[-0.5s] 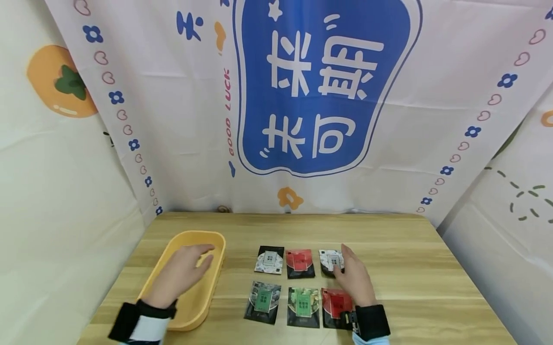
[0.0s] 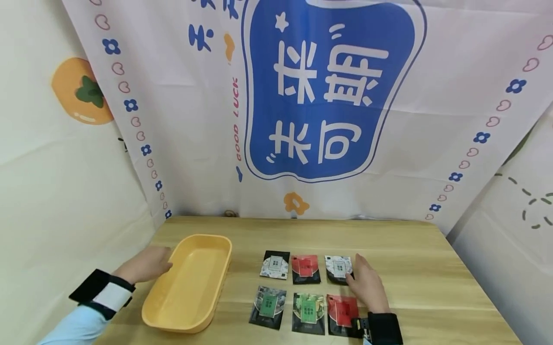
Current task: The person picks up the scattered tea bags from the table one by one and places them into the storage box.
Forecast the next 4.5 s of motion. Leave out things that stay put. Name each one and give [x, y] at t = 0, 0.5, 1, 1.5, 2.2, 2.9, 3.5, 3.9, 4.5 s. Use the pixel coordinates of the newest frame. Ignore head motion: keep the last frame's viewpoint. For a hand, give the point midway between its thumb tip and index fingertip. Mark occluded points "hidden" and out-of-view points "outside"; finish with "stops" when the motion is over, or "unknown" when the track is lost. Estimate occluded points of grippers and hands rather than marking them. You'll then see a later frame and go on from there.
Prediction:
white and black tea bag: [338, 269] [338, 269] [338, 269] [338, 269] [336, 269] [342, 272] [346, 261] [334, 258] [321, 258]
left hand: [168, 260] [159, 271] [154, 274] unknown
right hand: [345, 263] [349, 262] [346, 267] [343, 275] [336, 267] [341, 256] [341, 250] [332, 246] [318, 249]

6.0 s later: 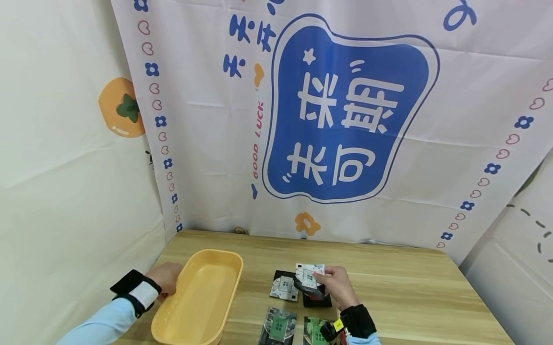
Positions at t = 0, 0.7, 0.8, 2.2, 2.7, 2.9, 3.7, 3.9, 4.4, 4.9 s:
white and black tea bag: [309, 280] [302, 280] [300, 280] [283, 277] [279, 274] [276, 272] [267, 267] [266, 267] [261, 266] [252, 268]
right hand: [305, 274] [298, 273] [296, 272] [284, 274] [276, 270] [273, 266] [264, 261] [266, 264] [263, 262] [262, 263]

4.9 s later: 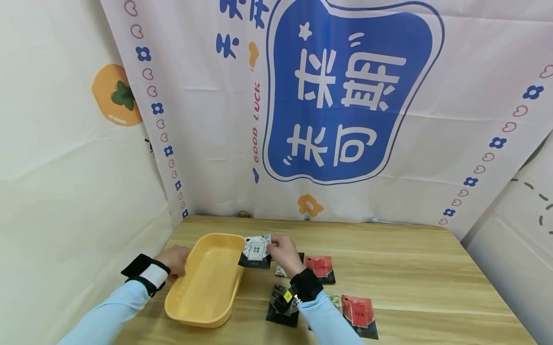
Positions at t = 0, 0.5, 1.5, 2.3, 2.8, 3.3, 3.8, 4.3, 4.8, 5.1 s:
white and black tea bag: [256, 251] [250, 252] [234, 255] [228, 274] [221, 281] stops
right hand: [264, 247] [258, 249] [237, 250] [233, 244] [247, 240] [263, 242] [281, 243] [293, 247] [303, 249] [307, 251]

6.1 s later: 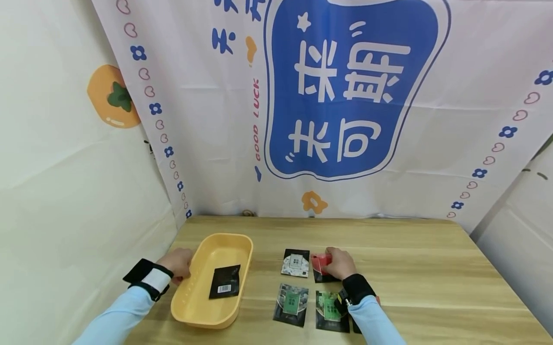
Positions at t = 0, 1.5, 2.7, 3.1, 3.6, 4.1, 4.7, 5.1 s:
red and black tea bag: [323, 267] [333, 266] [334, 267] [330, 266] [327, 264] [321, 263] [312, 263] [307, 263]
right hand: [317, 260] [325, 257] [329, 257] [326, 256] [323, 255] [317, 254] [310, 254] [305, 253]

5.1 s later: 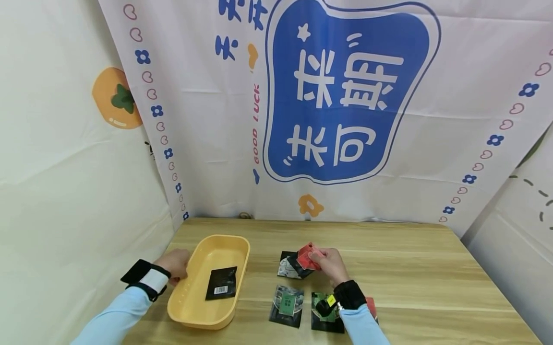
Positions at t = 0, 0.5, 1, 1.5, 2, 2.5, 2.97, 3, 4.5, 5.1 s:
red and black tea bag: [305, 261] [301, 261] [299, 261] [297, 260] [291, 259] [287, 259] [282, 258] [281, 258] [277, 258] [273, 256]
right hand: [302, 254] [298, 255] [296, 255] [295, 254] [290, 252] [285, 252] [279, 252] [279, 252] [276, 250] [272, 247]

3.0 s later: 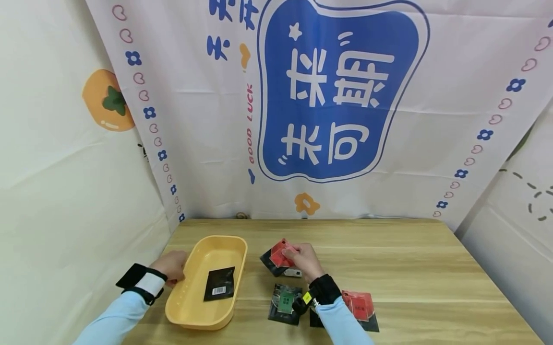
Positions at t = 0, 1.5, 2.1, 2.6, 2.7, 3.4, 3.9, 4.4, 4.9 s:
red and black tea bag: [278, 257] [273, 257] [270, 255] [263, 253] [262, 254] [253, 253] [246, 254] [237, 257] [228, 259]
right hand: [276, 251] [272, 249] [269, 247] [264, 245] [262, 244] [254, 245] [245, 245] [234, 248] [230, 252]

